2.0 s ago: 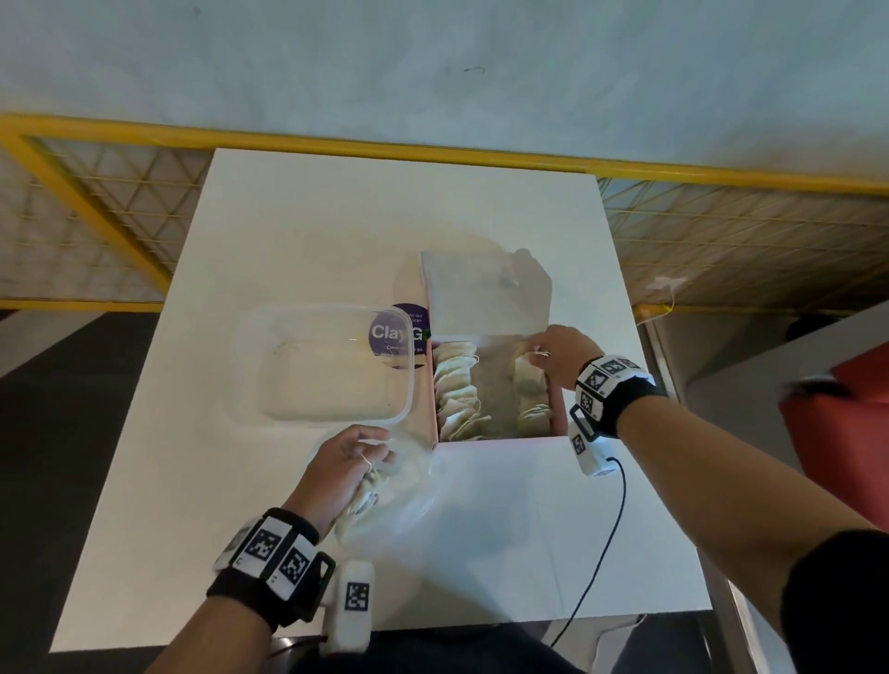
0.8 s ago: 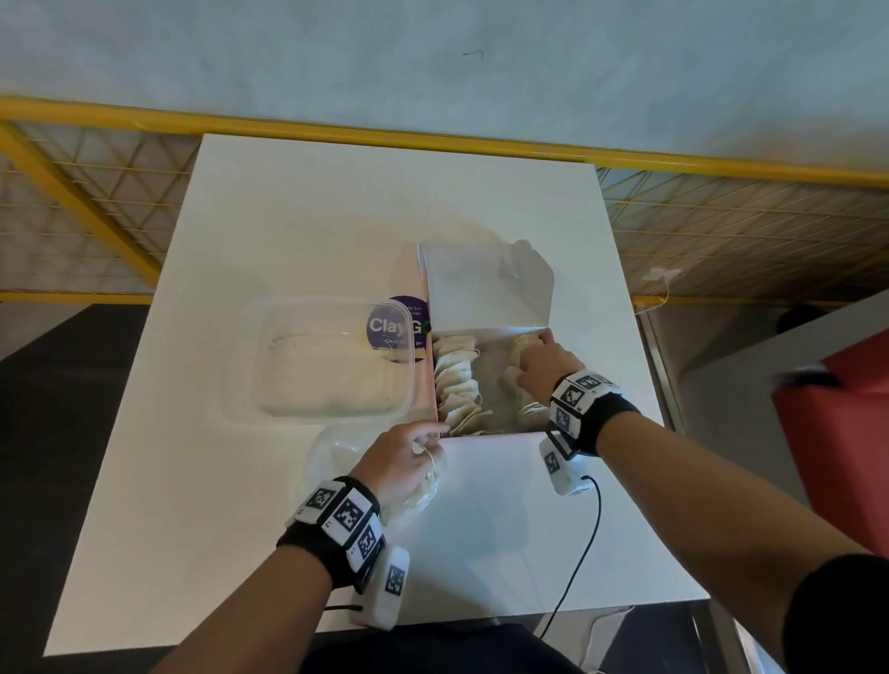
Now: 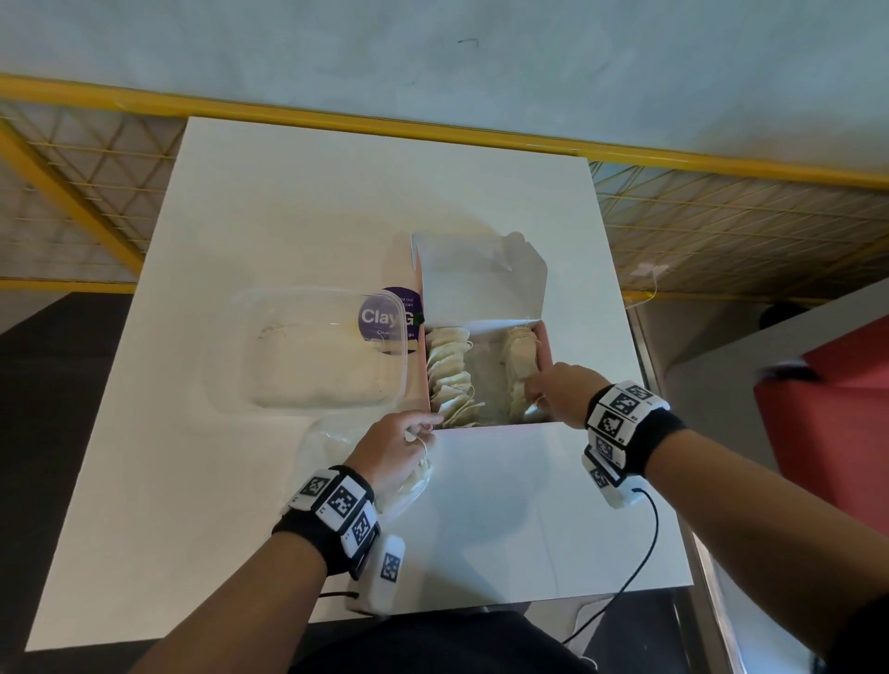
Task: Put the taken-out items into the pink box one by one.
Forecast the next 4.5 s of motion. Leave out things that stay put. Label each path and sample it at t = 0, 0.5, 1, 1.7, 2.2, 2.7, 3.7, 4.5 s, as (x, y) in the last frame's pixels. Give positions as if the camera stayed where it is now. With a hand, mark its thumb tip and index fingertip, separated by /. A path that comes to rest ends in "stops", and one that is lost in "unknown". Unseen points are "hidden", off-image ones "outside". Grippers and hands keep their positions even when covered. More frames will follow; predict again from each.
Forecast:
bunch of white tea bags: (417, 470) (391, 456) (371, 433) (349, 455) (348, 441) (334, 464) (364, 433) (364, 436)
white tea bag: hidden hidden hidden (405, 439) (379, 535) (526, 374) (520, 366) (520, 366)
left hand: (432, 431)/(445, 413) (402, 398)/(417, 403) (368, 406)/(390, 405) (358, 435)/(369, 423) (359, 426)/(350, 426) (350, 448)/(344, 446) (373, 407)/(375, 416) (369, 417)/(367, 416)
right hand: (543, 401)/(531, 402) (498, 394)/(501, 377) (375, 452)/(395, 420) (430, 429)/(433, 435) (390, 522)/(385, 520) (552, 372)/(548, 372) (367, 442)/(369, 407) (467, 438)/(462, 437)

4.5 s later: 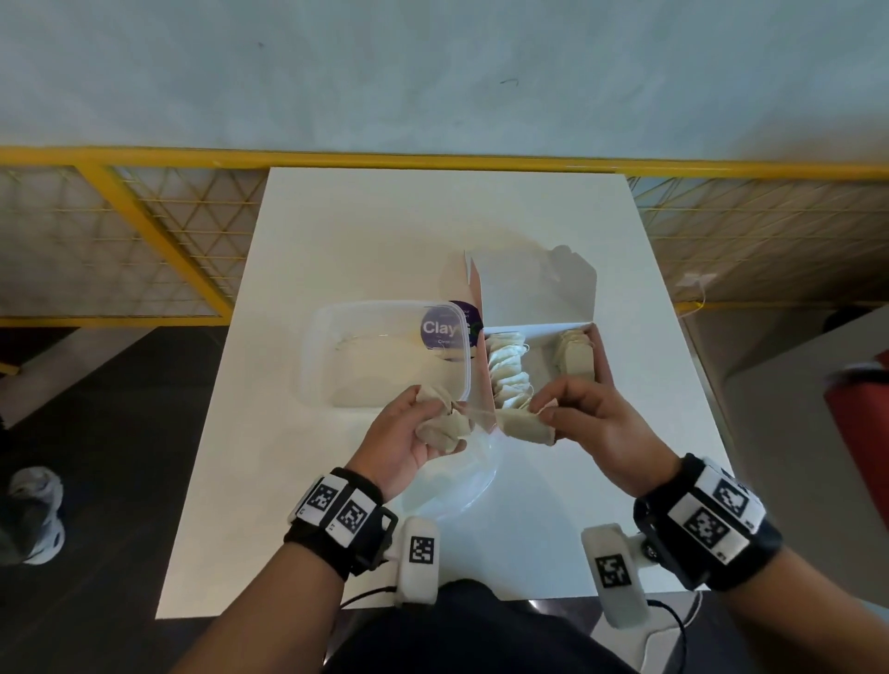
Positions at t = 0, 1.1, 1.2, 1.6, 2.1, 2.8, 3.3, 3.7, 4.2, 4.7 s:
bunch of white tea bags: (443, 422) (445, 425) (442, 424) (454, 441) (452, 432) (465, 424) (464, 435) hidden hidden hidden
white tea bag: (525, 425) (472, 449) (473, 447) (483, 446) (510, 461) (486, 429) (497, 427) (573, 363) (578, 356) (578, 356)
left hand: (447, 405)/(445, 405) (441, 399)/(447, 404) (439, 392)/(446, 404) (468, 417)/(454, 433) (441, 421)/(443, 425) (471, 418)/(493, 416) (488, 437)/(499, 439) (474, 421)/(494, 414) (491, 419)/(504, 406) (491, 422)/(506, 407)
right hand: (541, 415)/(536, 416) (464, 432)/(462, 428) (466, 430)/(465, 427) (479, 437)/(475, 429) (504, 444)/(508, 445) (495, 408)/(504, 425) (493, 439)/(492, 402) (588, 371)/(581, 367) (559, 398)/(536, 395) (554, 403)/(536, 408)

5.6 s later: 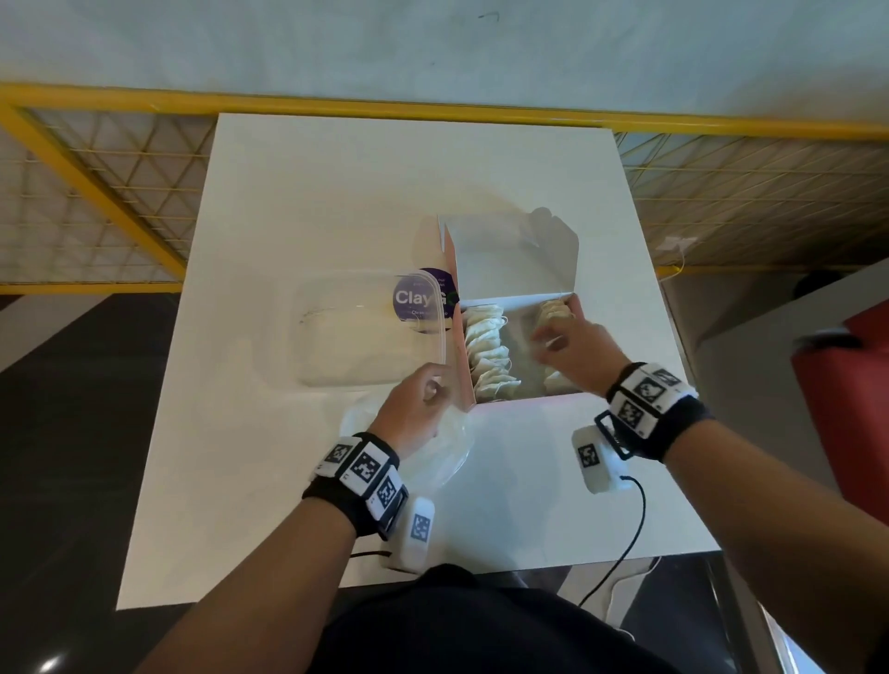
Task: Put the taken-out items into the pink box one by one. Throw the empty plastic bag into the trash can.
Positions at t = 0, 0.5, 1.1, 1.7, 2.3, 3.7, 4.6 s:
clear plastic bag: (431, 453) (431, 453) (431, 453) (431, 453) (431, 453) (431, 453) (387, 447)
white tea bag: hidden (493, 391) (541, 369) (562, 373) (556, 374) hidden (564, 369)
left hand: (449, 384)/(456, 371) (505, 399)/(503, 367) (486, 397)/(487, 390) (482, 394)/(482, 371) (482, 396)/(480, 372) (480, 395)/(480, 370) (360, 459)/(338, 440)
right hand: (532, 351)/(533, 342) (499, 398)/(502, 391) (553, 365)/(553, 364) (579, 372)/(572, 372) (567, 380)/(544, 349) (516, 310)/(514, 345) (425, 450)/(445, 437)

